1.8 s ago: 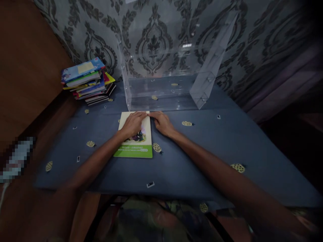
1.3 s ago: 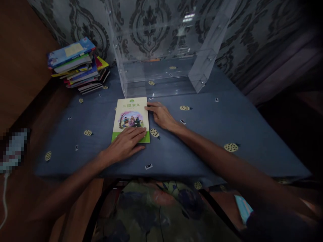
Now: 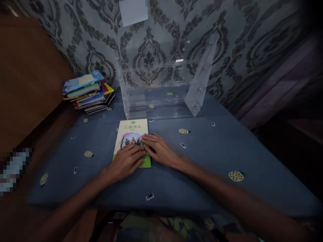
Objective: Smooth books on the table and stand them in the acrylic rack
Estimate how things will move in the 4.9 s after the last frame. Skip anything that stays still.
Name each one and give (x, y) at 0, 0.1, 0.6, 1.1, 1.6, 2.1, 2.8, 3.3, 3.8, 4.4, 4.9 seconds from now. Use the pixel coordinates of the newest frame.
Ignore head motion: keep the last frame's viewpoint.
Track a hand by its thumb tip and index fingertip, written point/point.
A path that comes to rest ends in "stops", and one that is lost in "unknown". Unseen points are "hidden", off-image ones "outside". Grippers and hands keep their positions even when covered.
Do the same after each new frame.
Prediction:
cream and green paperback book: (132, 141) (132, 141) (132, 141) (132, 141) (132, 141) (132, 141) (132, 141) (134, 144) (142, 146) (149, 131) (150, 144)
left hand: (144, 159)/(147, 154) (144, 157)/(147, 150) (132, 131)/(127, 122) (132, 131)/(128, 122) (141, 129)/(144, 123) (145, 152)/(154, 145) (137, 154)/(145, 153) (121, 130)/(117, 125) (128, 127)/(129, 127) (136, 109)/(139, 112) (143, 145)/(145, 144)
right hand: (146, 147)/(139, 142) (143, 141)/(138, 133) (137, 130)/(135, 124) (142, 131)/(143, 122) (149, 122)/(144, 117) (146, 127)/(143, 120) (141, 149)/(141, 134) (143, 154)/(143, 139) (146, 149)/(149, 137) (151, 126)/(154, 126) unknown

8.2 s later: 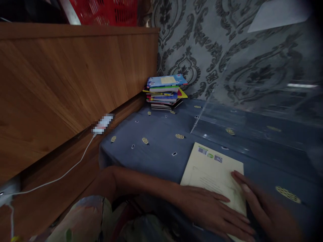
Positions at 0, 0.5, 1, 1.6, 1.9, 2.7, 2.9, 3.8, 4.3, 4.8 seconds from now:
cream and green paperback book: (215, 184) (215, 184) (215, 184) (215, 184) (215, 184) (215, 184) (215, 184) (215, 184) (217, 228) (245, 174)

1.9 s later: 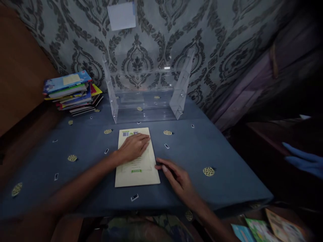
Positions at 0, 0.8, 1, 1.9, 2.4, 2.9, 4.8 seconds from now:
cream and green paperback book: (136, 155) (136, 155) (136, 155) (136, 155) (141, 188) (143, 138) (150, 129)
left hand: (148, 143)/(150, 140) (129, 142)/(129, 132) (129, 142)/(129, 133) (136, 208)/(133, 171) (117, 220)/(135, 212) (126, 131)/(127, 134) (135, 128)/(140, 127)
right hand: (162, 167)/(155, 160) (144, 160)/(136, 154) (139, 144)/(136, 136) (153, 206)/(146, 183) (168, 234)/(152, 225) (163, 138)/(154, 129) unknown

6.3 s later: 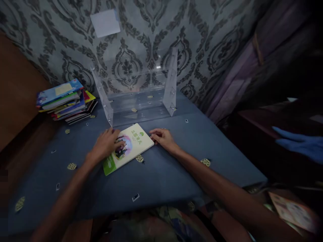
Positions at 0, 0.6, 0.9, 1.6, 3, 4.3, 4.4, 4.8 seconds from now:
left hand: (125, 141)/(121, 137) (141, 149)/(140, 142) (141, 147)/(140, 143) (141, 147)/(140, 143) (114, 155)/(111, 145) (120, 150)/(121, 142) (126, 160)/(127, 147) (132, 167)/(132, 154)
right hand: (150, 135)/(149, 133) (152, 133)/(149, 131) (151, 131)/(148, 130) (153, 130)/(149, 130) (137, 142)/(133, 140) (138, 143)/(131, 143) (138, 146)/(132, 146) (138, 155)/(131, 155)

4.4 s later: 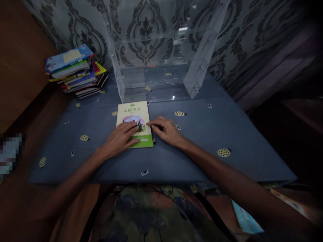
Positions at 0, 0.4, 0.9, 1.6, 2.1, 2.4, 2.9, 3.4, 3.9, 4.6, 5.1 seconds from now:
cream and green paperback book: (134, 123) (134, 123) (134, 123) (134, 123) (134, 123) (134, 123) (134, 123) (134, 123) (140, 128) stops
left hand: (138, 139)/(139, 127) (143, 147)/(143, 134) (142, 145)/(144, 135) (146, 113)/(148, 107) (136, 113)/(139, 108) (128, 113)/(131, 108) (127, 113)/(130, 108) (126, 113)/(129, 108) (125, 114)/(130, 111) (121, 114)/(126, 108) (139, 116)/(141, 108)
right hand: (152, 126)/(144, 126) (152, 135)/(143, 134) (152, 134)/(144, 133) (151, 135)/(143, 135) (148, 129)/(141, 128) (141, 114)/(137, 109) (145, 117)/(141, 110) (146, 124)/(141, 116) (150, 121)/(144, 117) (139, 115)/(135, 110) (153, 107)/(147, 103)

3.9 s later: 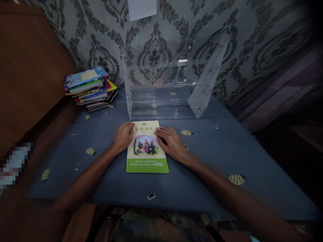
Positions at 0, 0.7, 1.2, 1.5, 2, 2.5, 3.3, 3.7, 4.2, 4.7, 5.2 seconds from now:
cream and green paperback book: (146, 145) (147, 145) (147, 145) (147, 145) (147, 145) (147, 145) (147, 145) (146, 145) (150, 122) (152, 148) (154, 148)
left hand: (132, 129)/(137, 126) (128, 129)/(133, 123) (145, 132)/(148, 125) (158, 146)/(165, 137) (157, 160)/(167, 151) (137, 159)/(142, 138) (137, 143)/(134, 131) (135, 134)/(136, 132) (136, 120)/(137, 115) (138, 157)/(146, 148) (138, 157)/(148, 150)
right hand: (157, 139)/(150, 134) (146, 132)/(142, 126) (160, 124)/(154, 120) (160, 125)/(154, 120) (158, 126)/(153, 121) (157, 129)/(153, 121) (154, 168)/(152, 138) (157, 175)/(153, 137) (168, 128)/(166, 120) (168, 145)/(157, 144) (145, 131)/(142, 123)

